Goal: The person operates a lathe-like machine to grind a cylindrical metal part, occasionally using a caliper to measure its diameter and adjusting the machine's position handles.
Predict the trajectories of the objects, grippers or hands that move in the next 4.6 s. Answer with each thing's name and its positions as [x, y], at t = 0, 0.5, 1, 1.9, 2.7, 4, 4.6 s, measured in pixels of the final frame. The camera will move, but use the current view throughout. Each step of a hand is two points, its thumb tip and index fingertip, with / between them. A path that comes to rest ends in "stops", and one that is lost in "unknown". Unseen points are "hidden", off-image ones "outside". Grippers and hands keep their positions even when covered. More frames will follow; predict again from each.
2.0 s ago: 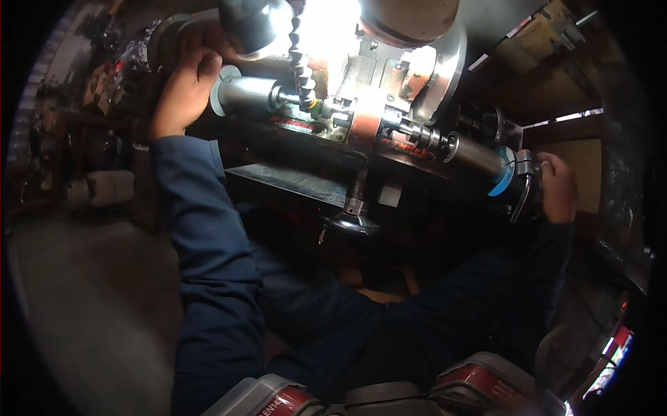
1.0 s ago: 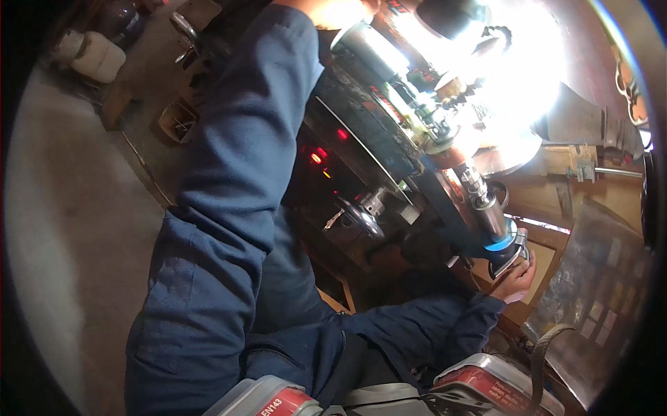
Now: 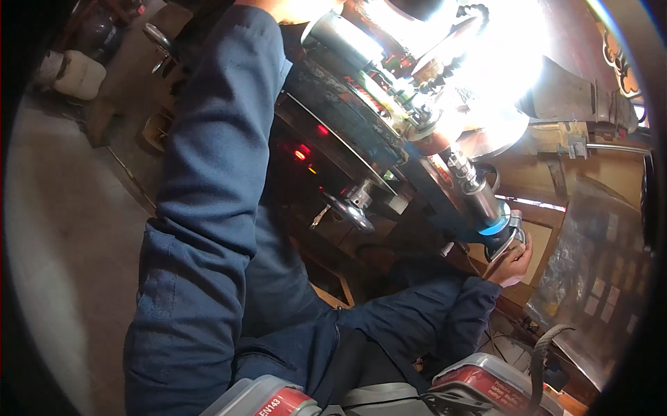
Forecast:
left hand: outside outside outside outside [366, 243]/[369, 203] [343, 216]/[338, 190] [316, 199]/[318, 174]
right hand: [524, 245]/[530, 233] [511, 260]/[521, 253] [524, 237]/[523, 226] [522, 228]/[517, 222] [511, 252]/[523, 249] [515, 251]/[525, 249] [509, 252]/[522, 256]

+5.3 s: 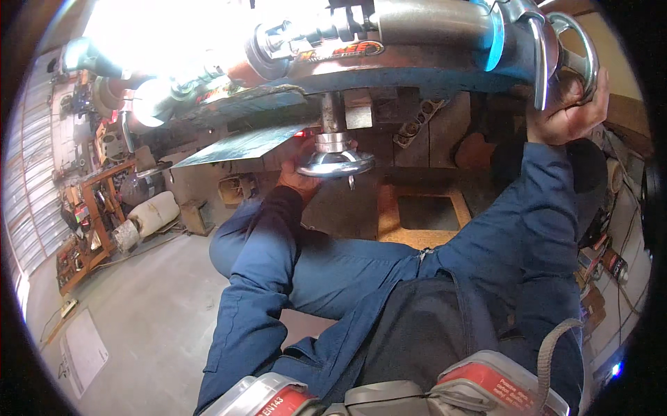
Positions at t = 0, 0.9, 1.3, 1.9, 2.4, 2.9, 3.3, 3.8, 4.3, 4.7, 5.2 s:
open-spoked metal handwheel: [570, 57] [562, 58] [571, 57] [568, 52] [564, 55] [571, 55] [571, 54] [576, 66] [570, 55] [583, 68] [586, 70]
left hand: [294, 151]/[314, 142] [98, 156]/[97, 130] [131, 102]/[130, 97] [134, 91]/[134, 87] [136, 90]/[135, 87] [136, 91]/[136, 87] [130, 93]/[130, 89] [130, 94]/[131, 91] [128, 95]/[130, 93] [127, 98]/[129, 95] [125, 100]/[128, 99]
right hand: [576, 77]/[601, 71] [552, 76]/[570, 60] [581, 67]/[598, 49] [570, 22]/[566, 6] outside/[543, 10] [579, 48]/[586, 36] [581, 28]/[579, 12] [563, 2]/[562, 2] unknown

